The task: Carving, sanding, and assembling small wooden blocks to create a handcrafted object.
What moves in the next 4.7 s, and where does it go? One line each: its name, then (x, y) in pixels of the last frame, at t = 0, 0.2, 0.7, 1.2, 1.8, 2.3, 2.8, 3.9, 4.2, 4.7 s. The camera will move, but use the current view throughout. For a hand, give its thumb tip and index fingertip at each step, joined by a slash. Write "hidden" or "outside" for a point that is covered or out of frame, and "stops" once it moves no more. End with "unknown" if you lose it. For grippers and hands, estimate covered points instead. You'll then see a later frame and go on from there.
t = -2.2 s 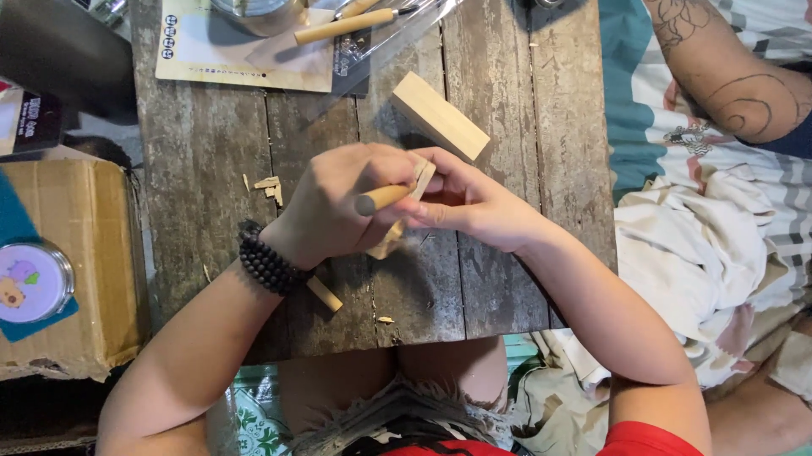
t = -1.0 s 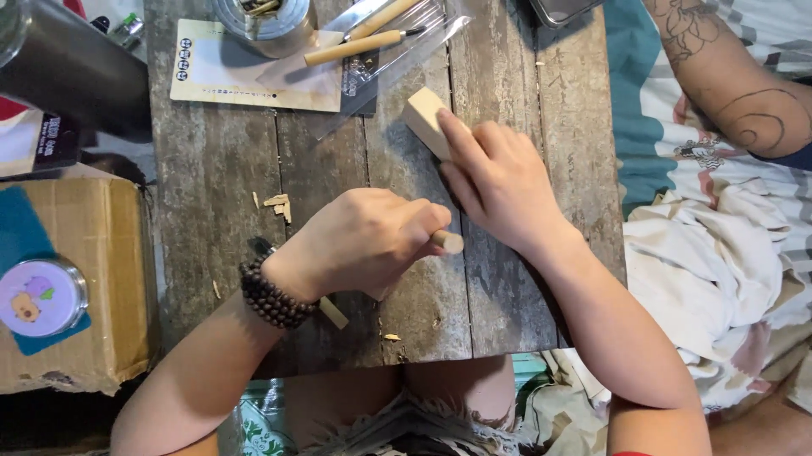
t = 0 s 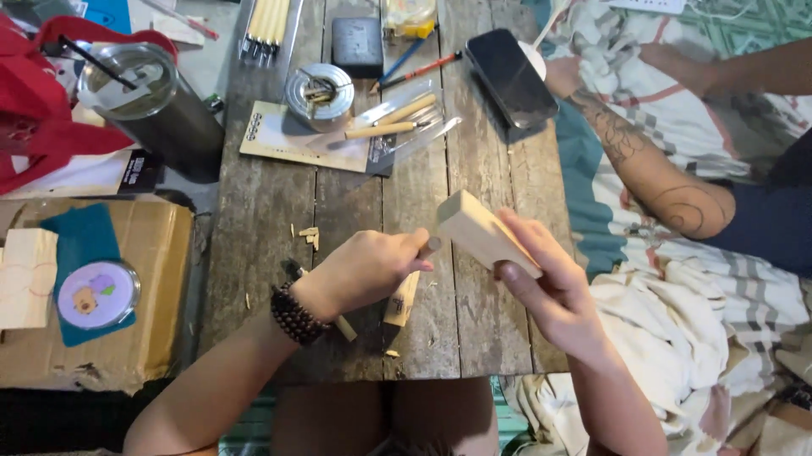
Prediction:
plain rectangular wooden block: (486, 236) (519, 225) (483, 255) (486, 249) (518, 226) (476, 250) (457, 239) (410, 208) stops
partly carved wooden block with ink markings: (402, 294) (402, 294) (402, 294) (402, 294) (402, 294) (402, 294) (402, 294) (342, 228) (337, 225) (336, 225)
wooden-handled carving chisel: (428, 247) (418, 252) (418, 258) (425, 258) (420, 254) (410, 263) hidden (310, 160) stops
left hand: (429, 265)/(416, 249) (430, 264)/(414, 252) (431, 263)/(415, 251) (433, 267)/(421, 245) (425, 268)/(415, 252) (424, 271)/(401, 254) (415, 266)/(403, 253) (312, 165)/(334, 178) (303, 156)/(331, 167) (302, 155)/(326, 166)
right hand: (506, 271)/(501, 217) (539, 264)/(535, 210) (498, 291)/(488, 238) (498, 285)/(488, 231) (504, 285)/(511, 226) (487, 300)/(482, 245) (462, 284)/(458, 240) (410, 225)/(409, 188) (402, 435)/(393, 422) (375, 418)/(379, 412)

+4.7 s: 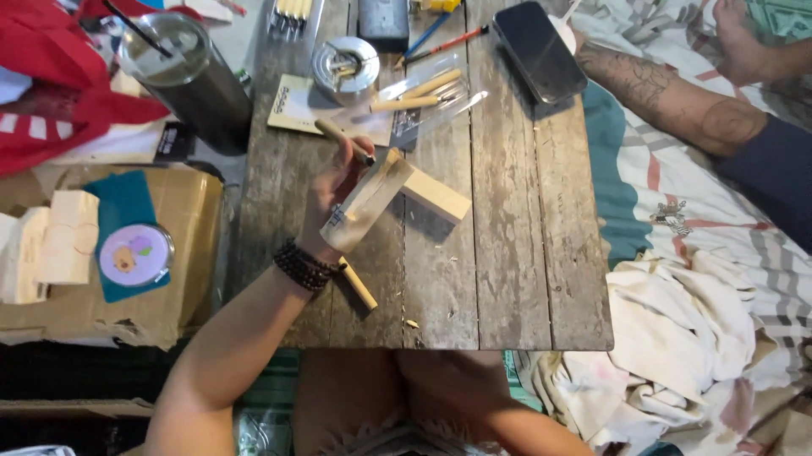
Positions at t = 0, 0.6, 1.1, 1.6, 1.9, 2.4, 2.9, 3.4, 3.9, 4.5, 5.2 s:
plain rectangular wooden block: (431, 193) (431, 193) (431, 193) (431, 193) (431, 193) (431, 193) (431, 193) (431, 193) (431, 193) (422, 175) (460, 180)
partly carved wooden block with ink markings: (368, 200) (397, 208) (435, 212) (487, 225) (482, 204) (437, 224) (434, 216) (438, 217) (442, 216) stops
wooden-handled carving chisel: (343, 139) (352, 152) (391, 229) (369, 189) (363, 177) (393, 218) (409, 211) (413, 219) (432, 226) (437, 220) (439, 215)
left hand: (338, 138)/(359, 150) (387, 168)/(396, 159) (431, 219)/(428, 201) (373, 197)/(398, 204) (379, 183)/(398, 187) (420, 224)/(408, 235) (426, 222)/(409, 227) (432, 226)/(415, 231) (436, 230)/(420, 233) (444, 229)/(420, 234) (436, 232)/(448, 210)
right hand: (389, 414)/(392, 409) (385, 418)/(382, 425) (426, 244)/(425, 218) (507, 255)/(464, 230) (487, 239)/(463, 201) (425, 244)/(421, 219) (439, 232)/(427, 207) (441, 228)/(425, 202) (440, 229)/(426, 205) (447, 192)/(445, 169) (489, 220)/(491, 156)

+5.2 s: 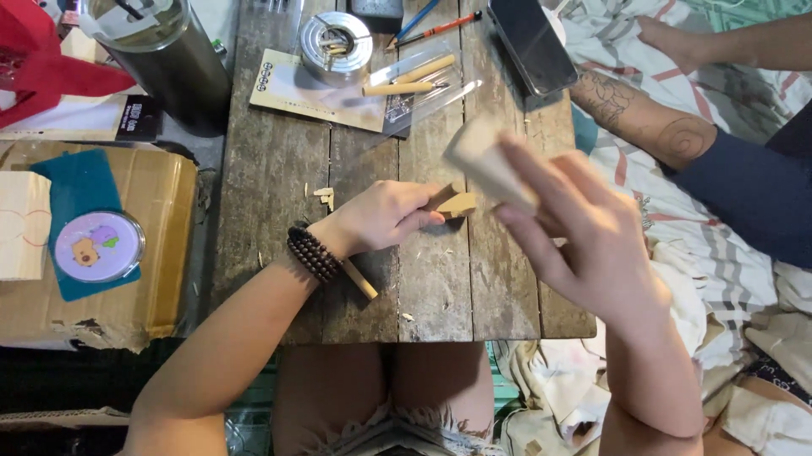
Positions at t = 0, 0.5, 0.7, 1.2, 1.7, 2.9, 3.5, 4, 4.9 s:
plain rectangular wooden block: (492, 167) (469, 193) (464, 186) (518, 158) (497, 141) (587, 118) (578, 124) (573, 126) (565, 121)
wooden-handled carving chisel: (438, 199) (434, 204) (434, 206) (435, 194) (442, 184) stops
left hand: (433, 217)/(445, 193) (421, 222)/(435, 210) (421, 226)/(437, 212) (430, 216)/(436, 203) (435, 207)/(427, 208) (281, 94)/(320, 77) (354, 125)/(378, 102) (361, 128)/(390, 111) (436, 190)/(442, 166)
right hand: (503, 208)/(512, 141) (479, 225)/(477, 160) (470, 214)/(458, 153) (513, 209)/(534, 122) (497, 161)/(508, 113) (594, 126)/(586, 121) (551, 132)/(566, 115) (552, 133)/(566, 120) (545, 131)/(557, 120)

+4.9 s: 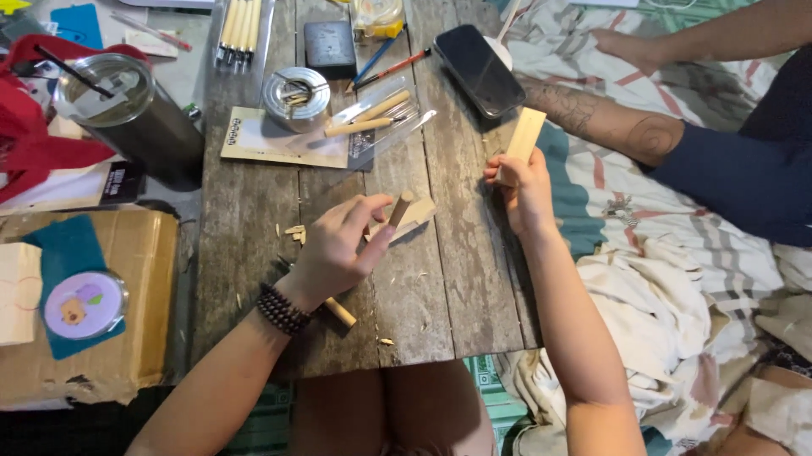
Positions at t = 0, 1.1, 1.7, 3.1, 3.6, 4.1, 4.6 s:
plain rectangular wooden block: (520, 146) (440, 201) (415, 188) (426, 172) (432, 174) (429, 178) (425, 182)
wooden-handled carving chisel: (397, 213) (396, 214) (396, 213) (390, 215) (349, 208) (345, 229) (353, 220)
left hand: (393, 224)/(396, 201) (404, 231)/(386, 228) (399, 230)/(390, 228) (396, 232)/(380, 233) (372, 223)/(375, 223) (372, 227)/(370, 229) (376, 232)/(372, 233)
right hand: (503, 156)/(514, 145) (443, 231)/(446, 168) (430, 209)/(406, 142) (416, 199)/(431, 144) (421, 197)/(433, 143) (420, 201)/(432, 147) (414, 205)/(429, 153)

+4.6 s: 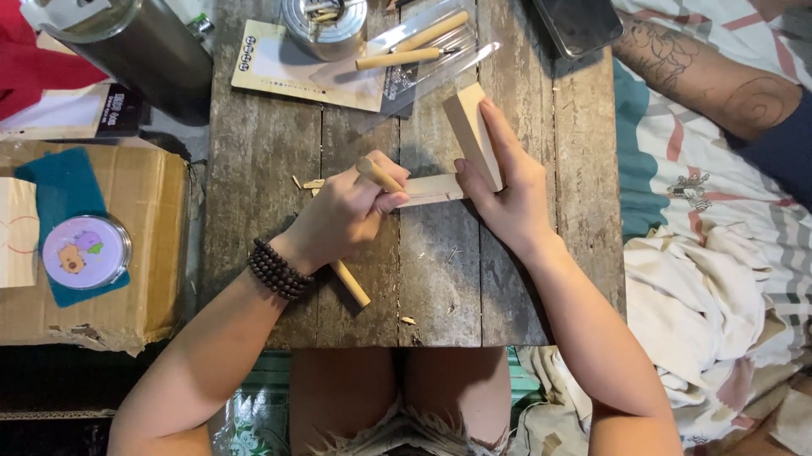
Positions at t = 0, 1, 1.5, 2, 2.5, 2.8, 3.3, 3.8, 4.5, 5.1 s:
plain rectangular wooden block: (473, 137) (482, 136) (435, 188) (550, 171) (429, 190) (519, 170) (404, 187) (458, 160) stops
partly carved wooden block with ink markings: (425, 191) (425, 191) (425, 191) (425, 191) (425, 191) (425, 191) (414, 176) (404, 162) (465, 194) (461, 231)
wooden-handled carving chisel: (382, 177) (401, 186) (407, 185) (412, 183) (409, 182) (407, 182) (375, 163) (345, 145) (400, 169) (406, 228)
left hand: (408, 194)/(401, 193) (411, 202)/(403, 193) (399, 198)/(401, 186) (407, 194)/(405, 173) (400, 195)/(407, 174) (398, 197)/(403, 171) (391, 198)/(396, 174) (353, 145)/(372, 160) (404, 168)/(415, 206) (419, 229)/(424, 207)
right hand: (455, 163)/(485, 99) (476, 170)/(502, 97) (445, 226)/(441, 156) (467, 227)/(474, 166) (445, 220)/(443, 153) (457, 226)/(465, 162) (428, 207)/(416, 161) (454, 176)/(458, 133) (471, 204)/(491, 145) (462, 257)/(470, 210)

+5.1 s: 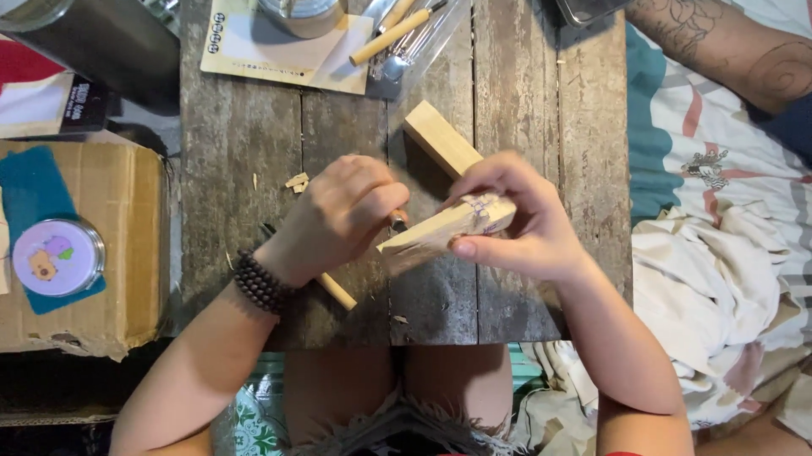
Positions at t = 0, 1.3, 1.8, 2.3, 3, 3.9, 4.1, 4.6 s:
partly carved wooden block with ink markings: (447, 229) (475, 322) (457, 223) (462, 206) (523, 151) (421, 216) (423, 216) (417, 223)
wooden-handled carving chisel: (391, 218) (429, 294) (399, 237) (410, 211) (366, 173) (374, 205) (381, 209) (384, 231)
left hand: (404, 219)/(410, 193) (439, 313)/(458, 299) (423, 235)/(436, 233) (403, 223)/(412, 218) (385, 188)/(402, 173) (406, 227)/(411, 203) (412, 231)/(414, 203) (414, 237)/(408, 208)
right hand: (451, 250)/(460, 197) (511, 350)/(476, 322) (479, 254)/(449, 255) (445, 239)/(457, 204) (505, 152)/(519, 124) (434, 222)/(430, 198) (437, 220)/(434, 193) (431, 226)/(430, 204)

